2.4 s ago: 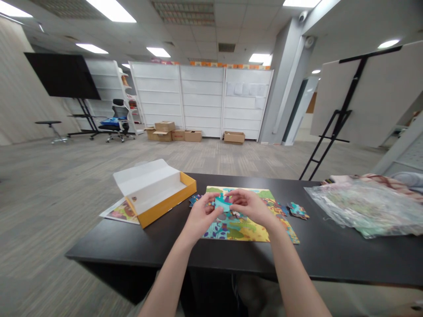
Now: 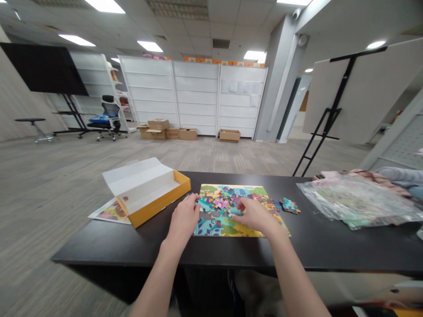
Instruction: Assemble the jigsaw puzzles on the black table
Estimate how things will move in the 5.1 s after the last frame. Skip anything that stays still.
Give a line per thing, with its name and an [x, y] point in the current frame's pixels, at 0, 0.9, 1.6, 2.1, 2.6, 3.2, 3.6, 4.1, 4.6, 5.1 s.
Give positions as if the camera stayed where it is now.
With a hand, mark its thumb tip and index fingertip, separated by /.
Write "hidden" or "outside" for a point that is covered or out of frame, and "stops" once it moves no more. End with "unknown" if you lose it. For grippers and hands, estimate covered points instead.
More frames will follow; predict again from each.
turquoise jigsaw piece: [236, 211] [250, 214] [263, 204] [262, 211] [261, 211] [263, 209] [262, 210] [262, 210] [246, 211] [251, 213]
left hand: [197, 205]/[200, 200] [207, 206]/[209, 203] [239, 224]/[240, 224] [247, 235]/[246, 224] [256, 235]/[257, 222] [255, 234]/[258, 230] [255, 236]/[259, 231] [256, 235]/[260, 231] [243, 229]/[241, 211] [253, 239]/[249, 228]
right hand: [235, 217]/[239, 212] [251, 225]/[248, 209] [267, 207]/[265, 201] [265, 212]/[264, 208] [264, 214]/[263, 208] [264, 208]/[265, 205] [264, 209]/[265, 206] [264, 208]/[265, 206] [247, 210]/[249, 206] [254, 213]/[254, 209]

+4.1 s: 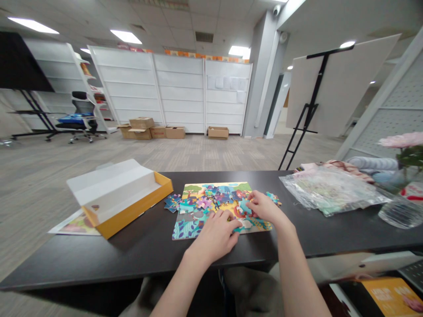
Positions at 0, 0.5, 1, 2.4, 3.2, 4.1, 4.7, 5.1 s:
turquoise jigsaw piece: [245, 206] [230, 208] [235, 210] [234, 211] hidden hidden hidden hidden
left hand: [238, 233]/[242, 228] [226, 227]/[224, 209] [235, 237]/[232, 225] [236, 234]/[234, 227] [174, 204]/[178, 201] [186, 210]/[191, 199] [185, 209]/[192, 200] [175, 201]/[178, 197]
right hand: [247, 204]/[248, 202] [231, 208]/[233, 203] [237, 210]/[237, 206] [237, 216]/[235, 210] [239, 201]/[239, 203] [231, 203]/[231, 205] stops

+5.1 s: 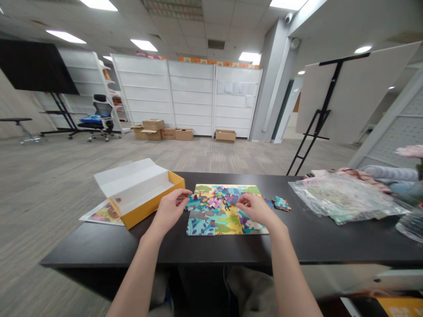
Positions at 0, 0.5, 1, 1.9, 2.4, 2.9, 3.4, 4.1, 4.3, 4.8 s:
left hand: [189, 199]/[191, 196] [206, 207]/[207, 204] [239, 222]/[242, 215] [251, 236]/[252, 228] [251, 236]/[253, 228] [248, 234]/[252, 229] [185, 200]/[187, 195] [185, 202]/[185, 200] [188, 203]/[185, 202] [183, 205]/[183, 201]
right hand: [239, 205]/[238, 206] [229, 207]/[228, 205] [253, 207]/[251, 201] [257, 214]/[257, 210] [249, 214]/[252, 214] [251, 215]/[250, 212] [250, 203]/[251, 206] [235, 203]/[234, 205] [223, 204]/[223, 205] [215, 207]/[218, 204]

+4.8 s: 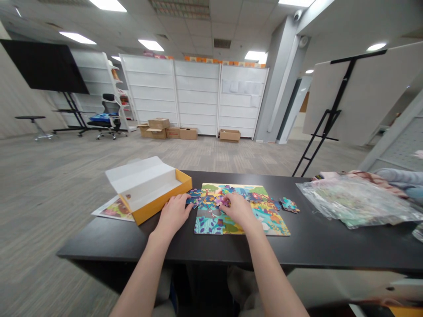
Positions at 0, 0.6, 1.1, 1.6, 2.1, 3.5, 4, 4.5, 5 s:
dark blue jigsaw piece: [193, 197] [192, 199] [210, 202] [253, 180] [259, 186] [265, 184] [241, 189] [232, 196] [234, 193]
left hand: [190, 203]/[190, 199] [195, 203]/[189, 197] [207, 211]/[208, 197] [205, 208]/[206, 198] [195, 191]/[196, 189] [199, 198]/[196, 192] [222, 204]/[222, 192] [227, 208]/[226, 190] [228, 200]/[224, 191]
right hand: [222, 206]/[224, 203] [222, 210]/[225, 205] [217, 202]/[217, 201] [254, 182]/[256, 178] [261, 187]/[262, 185] [264, 182]/[263, 182] [241, 184]/[241, 186] [237, 196]/[237, 192] [239, 190]/[235, 183]

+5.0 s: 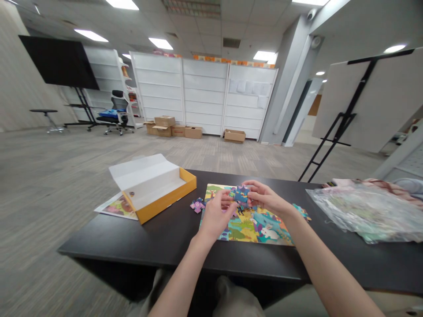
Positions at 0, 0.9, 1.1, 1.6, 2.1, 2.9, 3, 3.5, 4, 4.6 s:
dark blue jigsaw piece: [241, 196] [239, 199] [239, 199] [256, 184] [258, 189] [259, 192] stops
left hand: [235, 204]/[231, 194] [238, 205]/[234, 198] [236, 202]/[231, 197] [234, 200]/[231, 197] [237, 206]/[237, 204] [236, 216]/[239, 215] [236, 217]/[239, 216] [237, 219]/[240, 219] stops
right hand: [247, 194]/[242, 186] [245, 202]/[244, 198] [245, 204]/[247, 203] [259, 183]/[259, 181] [261, 189]/[260, 186] [261, 193]/[256, 190] [262, 192]/[258, 189] [257, 196]/[255, 191] [257, 195]/[254, 186] [267, 192]/[264, 192]

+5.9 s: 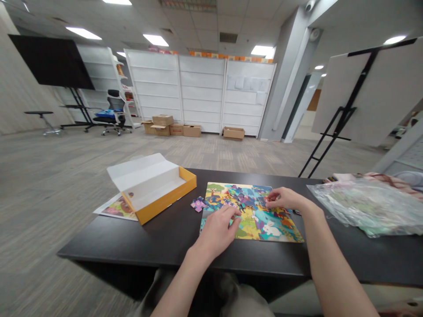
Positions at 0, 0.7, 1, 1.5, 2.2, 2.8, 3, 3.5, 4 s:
red and navy jigsaw piece: [270, 200] [269, 196] [267, 186] [229, 195] [212, 193] hidden hidden hidden hidden
purple and blue jigsaw piece: hidden hidden hidden hidden [240, 192] [229, 190] [237, 189] [246, 200] [261, 201]
left hand: [239, 219]/[242, 219] [240, 219]/[244, 220] [240, 216]/[243, 217] [231, 200]/[227, 186] [213, 195]/[213, 193] [228, 195]/[222, 187] [237, 195]/[229, 187] [244, 206]/[238, 197] [258, 209]/[254, 200]
right hand: [267, 206]/[269, 202] [265, 207]/[264, 196] [263, 190]/[264, 184] [237, 198]/[237, 192] [237, 196]/[238, 193] [236, 200]/[234, 192] [251, 194]/[249, 182] [277, 205]/[275, 205] [289, 196]/[285, 197]

